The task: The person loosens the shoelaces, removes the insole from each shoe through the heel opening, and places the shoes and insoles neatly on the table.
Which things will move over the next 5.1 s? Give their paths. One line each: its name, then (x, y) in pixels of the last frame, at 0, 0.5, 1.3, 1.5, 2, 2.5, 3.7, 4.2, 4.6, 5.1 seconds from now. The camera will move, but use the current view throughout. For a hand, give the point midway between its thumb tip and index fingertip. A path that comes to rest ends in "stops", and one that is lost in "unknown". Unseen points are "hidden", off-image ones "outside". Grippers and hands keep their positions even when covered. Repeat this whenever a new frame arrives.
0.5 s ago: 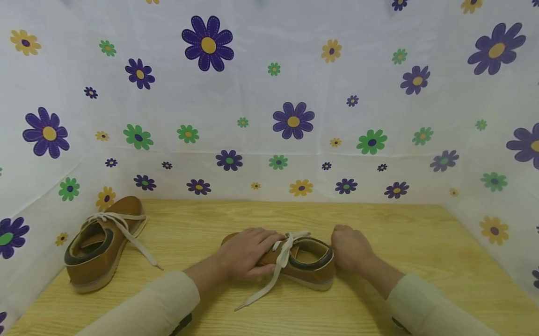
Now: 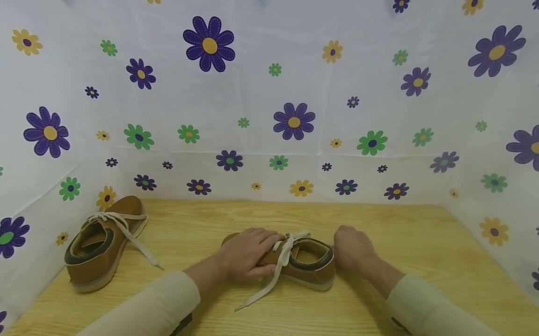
right hand: (324, 243) (327, 244) (295, 226) (285, 233) (285, 233) (285, 231) (291, 224) (293, 222) (296, 220) (297, 218)

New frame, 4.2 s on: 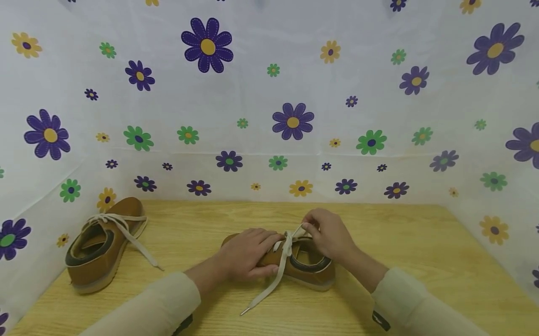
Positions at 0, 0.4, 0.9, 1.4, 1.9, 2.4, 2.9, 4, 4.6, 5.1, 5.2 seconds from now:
right hand: (293, 222) (295, 220) (297, 218) (301, 217) (304, 217) (307, 216) (307, 224) (312, 234) (318, 234) stops

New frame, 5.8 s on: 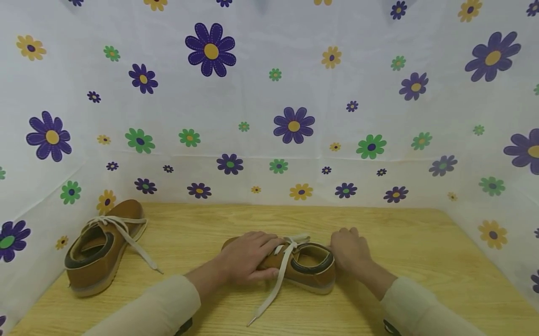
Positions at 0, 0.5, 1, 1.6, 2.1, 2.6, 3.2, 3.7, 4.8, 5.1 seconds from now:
white shoelace: (291, 247) (292, 247) (290, 246) (289, 245) (288, 245) (285, 249) (286, 250) (286, 252) (281, 245) (281, 240)
right hand: (321, 242) (328, 246) (332, 247) (319, 231) (290, 219) (279, 240) (277, 239) (281, 244) (276, 238) (274, 236)

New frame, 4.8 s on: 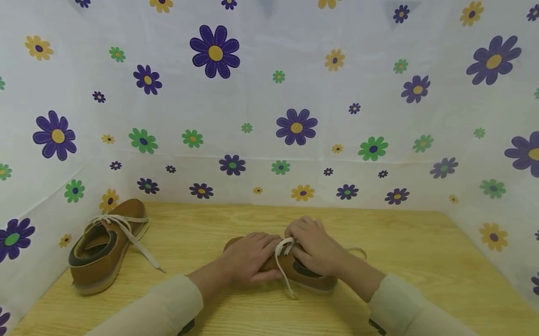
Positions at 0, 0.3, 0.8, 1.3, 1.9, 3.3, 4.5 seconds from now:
white shoelace: (283, 245) (283, 241) (285, 244) (295, 246) (307, 242) (323, 233) (350, 226)
right hand: (278, 239) (276, 237) (280, 243) (279, 237) (290, 231) (309, 220) (339, 208)

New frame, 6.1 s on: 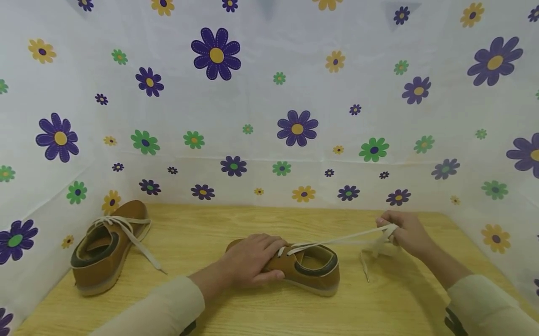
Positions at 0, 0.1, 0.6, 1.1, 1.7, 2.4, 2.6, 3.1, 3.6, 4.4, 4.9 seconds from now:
white shoelace: (372, 232) (375, 230) (379, 229) (380, 248) (375, 256) (364, 239) stops
right hand: (363, 221) (363, 220) (376, 225) (379, 239) (377, 237) (358, 224) (354, 222) (335, 218) (312, 232) (295, 259) (294, 251)

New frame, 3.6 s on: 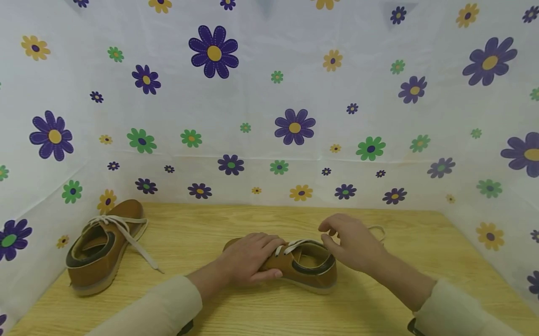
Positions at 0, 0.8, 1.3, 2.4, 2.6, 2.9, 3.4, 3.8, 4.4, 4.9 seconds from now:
tan insole: hidden hidden hidden hidden hidden hidden (302, 258) (312, 259) stops
right hand: (310, 231) (293, 257) (291, 250) (294, 261) (296, 262) (295, 261) (293, 254) (290, 245) (295, 242) (303, 242)

